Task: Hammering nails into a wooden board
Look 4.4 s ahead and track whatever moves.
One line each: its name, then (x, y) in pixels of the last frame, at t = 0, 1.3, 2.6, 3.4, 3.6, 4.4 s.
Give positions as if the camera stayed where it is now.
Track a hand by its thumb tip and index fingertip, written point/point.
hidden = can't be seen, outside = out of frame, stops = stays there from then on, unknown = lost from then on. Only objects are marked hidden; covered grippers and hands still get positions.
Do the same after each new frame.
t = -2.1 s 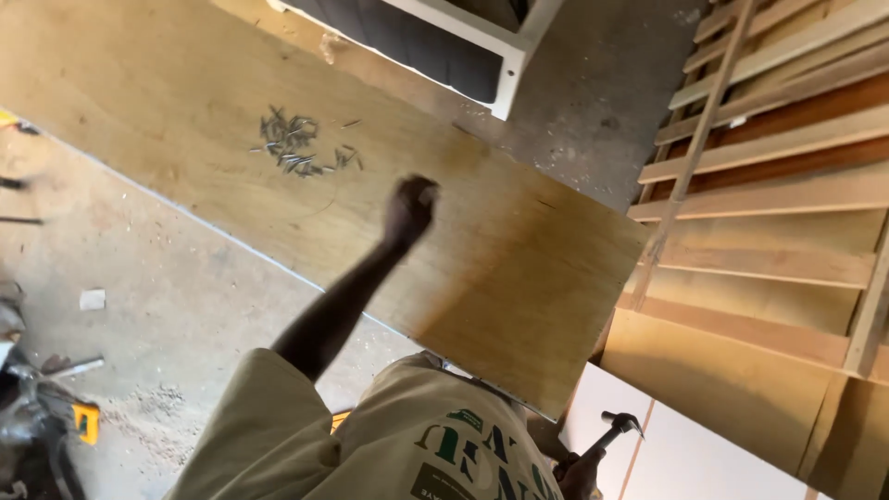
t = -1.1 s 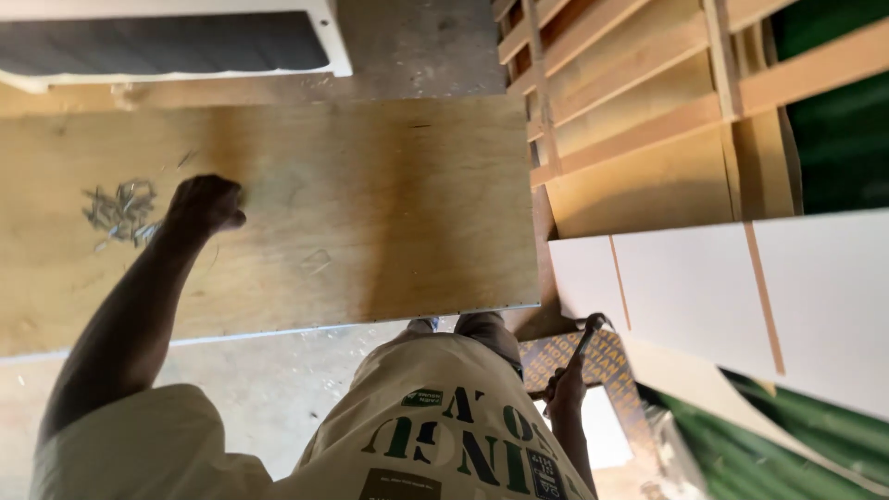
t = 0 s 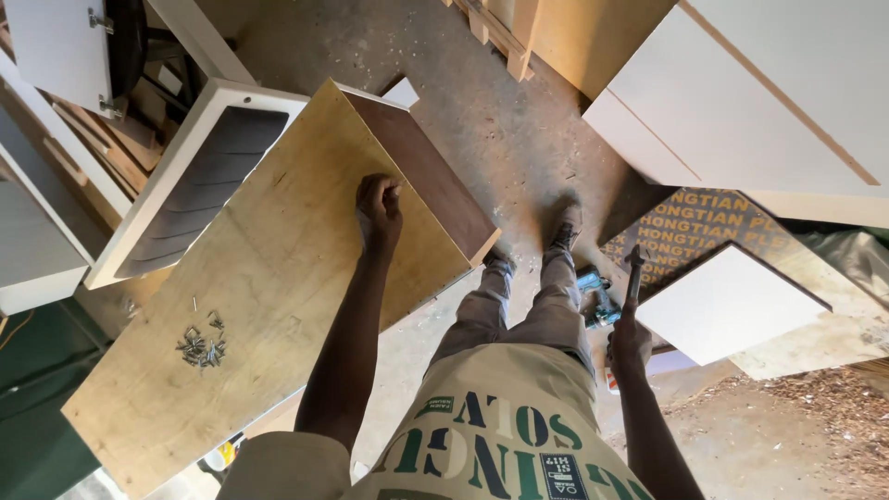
claw hammer: (632, 289) (405, 232) (425, 214) hidden hidden (575, 350)
small steel nail: (396, 189) (390, 187) (376, 187) hidden hidden hidden
left hand: (397, 184)/(398, 188) (395, 189)/(392, 192) (374, 193)/(381, 186) (218, 316)/(214, 317) (232, 300)/(227, 307) (408, 257)/(408, 251)
right hand: (634, 296)/(611, 330) (410, 252)/(437, 280) (435, 241)/(465, 265) unknown

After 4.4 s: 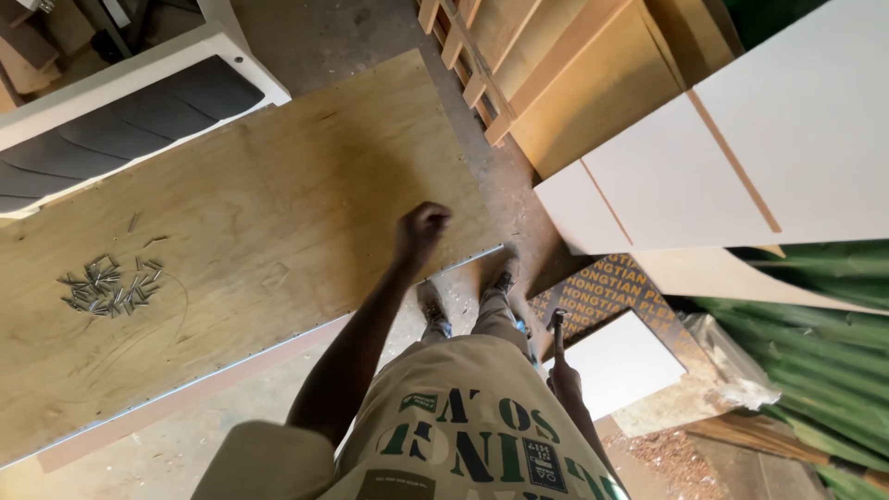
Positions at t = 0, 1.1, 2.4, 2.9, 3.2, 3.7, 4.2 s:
claw hammer: (558, 347) (524, 236) (515, 228) (506, 237) (507, 244) (528, 226) (613, 184)
small steel nail: (447, 218) (483, 205) (474, 189) (477, 193) (476, 193) hidden hidden
left hand: (450, 218)/(449, 215) (487, 204)/(485, 205) (469, 204)/(477, 196) (466, 201)/(479, 193) (464, 201)/(476, 196) (465, 205)/(476, 192) (497, 200)/(490, 173)
right hand: (559, 340)/(549, 376) (531, 253)/(528, 299) (522, 256)/(511, 297) (504, 248)/(510, 294) (505, 255)/(509, 290) (533, 244)/(540, 284) (629, 195)/(631, 239)

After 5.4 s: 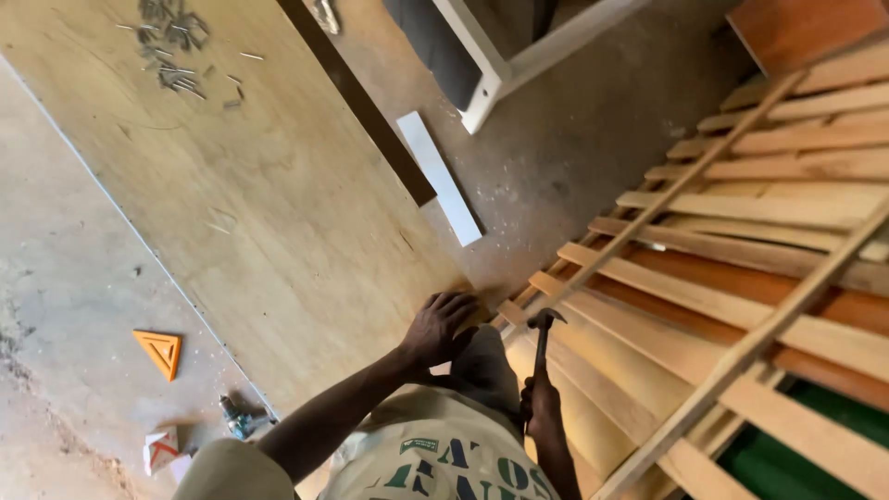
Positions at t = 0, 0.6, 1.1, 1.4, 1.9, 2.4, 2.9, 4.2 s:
claw hammer: (542, 350) (629, 277) (603, 194) (542, 152) (498, 20) outside outside outside
left hand: (477, 325)/(482, 306) (429, 199)/(419, 169) (426, 196)/(412, 169) (416, 174)/(377, 172) (231, 40)/(222, 48) outside/(162, 5) outside outside/(197, 8)
right hand: (541, 358)/(527, 385) (622, 284)/(639, 299) (616, 188)/(601, 215) (549, 162)/(567, 179) (500, 30)/(516, 57) outside outside outside

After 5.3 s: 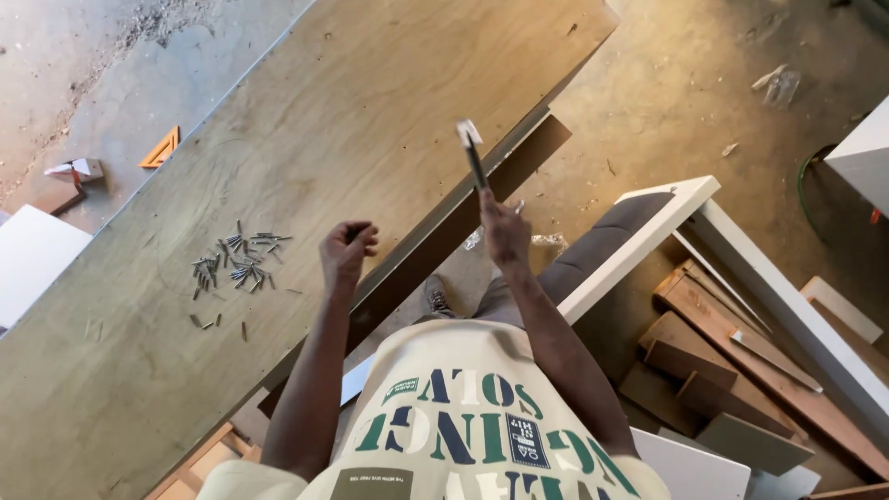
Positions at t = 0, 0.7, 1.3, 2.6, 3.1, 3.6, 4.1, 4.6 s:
claw hammer: (476, 167) (494, 157) (476, 144) (462, 144) (472, 133) (462, 137) (481, 146) (478, 136)
small steel nail: (372, 236) (441, 136) (439, 126) (434, 125) (429, 124) (429, 126) (440, 123) (444, 118)
left hand: (372, 229)/(368, 223) (444, 132)/(438, 127) (438, 122)/(438, 125) (428, 115)/(427, 119) (428, 121)/(426, 122) (427, 122)/(428, 126) (441, 120)/(435, 123) (445, 113)/(438, 119)
right hand: (486, 204)/(479, 202) (509, 172)/(511, 212) (490, 163)/(503, 202) (474, 159)/(495, 203) (489, 150)/(506, 195) (476, 155)/(497, 200) (495, 166)/(506, 211) (496, 154)/(503, 198)

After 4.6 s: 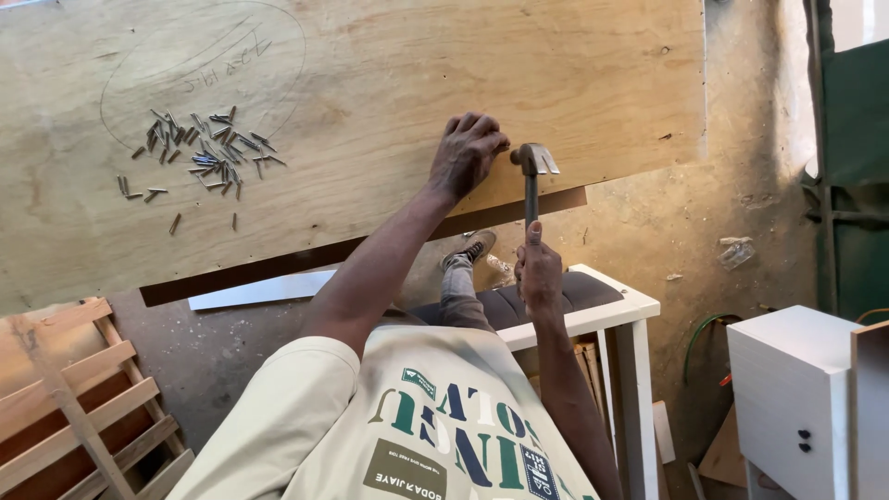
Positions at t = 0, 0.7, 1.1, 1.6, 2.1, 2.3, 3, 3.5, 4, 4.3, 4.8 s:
claw hammer: (532, 194) (535, 183) (528, 187) (520, 187) (523, 180) (514, 190) (517, 187) (540, 220) (496, 219) (517, 215) (568, 205)
small steel nail: hidden hidden hidden hidden hidden hidden hidden (270, 149) (407, 199) (474, 249) (512, 154)
left hand: (511, 145)/(501, 144) (508, 146)/(500, 145) (507, 148)/(501, 145) (491, 138)/(499, 130) (483, 139)/(496, 130) (485, 138)/(496, 129) (279, 155)/(266, 154) (267, 147)/(264, 156) (400, 223)/(392, 221) (471, 250)/(473, 232) (509, 157)/(510, 153)
right hand: (538, 223)/(516, 263) (538, 215)/(515, 260) (529, 219)/(511, 258) (520, 212)/(504, 256) (524, 213)/(505, 252) (509, 215)/(502, 257) (512, 213)/(506, 258) (536, 250)/(511, 284) (471, 251)/(474, 281) (477, 254)/(471, 269) (523, 239)/(505, 254)

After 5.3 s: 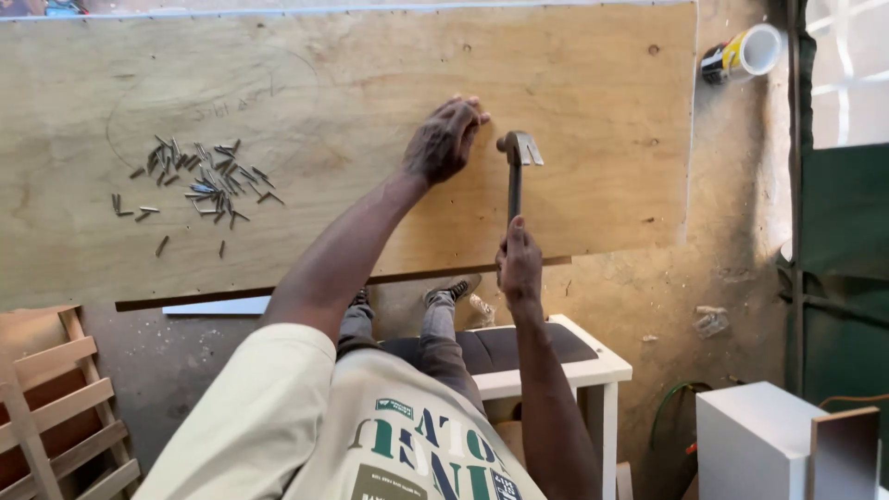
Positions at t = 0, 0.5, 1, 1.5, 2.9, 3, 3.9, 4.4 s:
claw hammer: (515, 186) (508, 164) (494, 173) (521, 166) (491, 175) (494, 169) (501, 176) (493, 176)
small steel nail: (486, 121) (480, 118) (482, 120) (482, 120) (470, 129) (470, 122) stops
left hand: (483, 125)/(476, 123) (479, 123)/(470, 122) (482, 127)/(471, 120) (478, 127)/(470, 126) (469, 121)/(463, 121) stops
right hand: (522, 217)/(502, 246) (513, 196)/(499, 230) (500, 202)/(500, 245) (525, 198)/(513, 234) (498, 204)/(492, 246) stops

